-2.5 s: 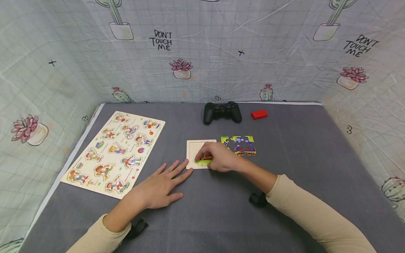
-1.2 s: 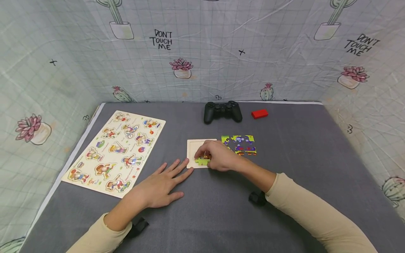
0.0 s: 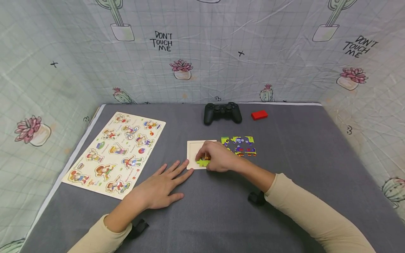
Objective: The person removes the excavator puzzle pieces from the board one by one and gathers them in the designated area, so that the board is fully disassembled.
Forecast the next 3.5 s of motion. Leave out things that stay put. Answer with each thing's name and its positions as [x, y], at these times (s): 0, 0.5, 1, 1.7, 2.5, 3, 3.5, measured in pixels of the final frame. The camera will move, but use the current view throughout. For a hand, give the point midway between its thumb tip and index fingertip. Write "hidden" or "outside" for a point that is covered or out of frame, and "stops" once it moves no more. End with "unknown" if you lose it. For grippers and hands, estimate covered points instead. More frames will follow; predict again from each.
green jigsaw edge piece: [203, 162] [207, 161] [219, 161] [229, 162] [238, 164] stops
right hand: [201, 164] [206, 164] [216, 164] [226, 164] [236, 165] stops

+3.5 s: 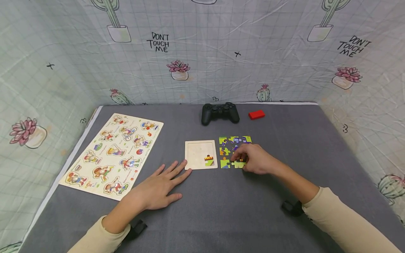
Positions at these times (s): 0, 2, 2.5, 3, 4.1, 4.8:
green and orange jigsaw corner piece: [209, 160] [210, 161] [210, 161] [210, 161] [223, 160] [240, 161]
right hand: [237, 165] [208, 162] [208, 162] [208, 162] [223, 162] [238, 162]

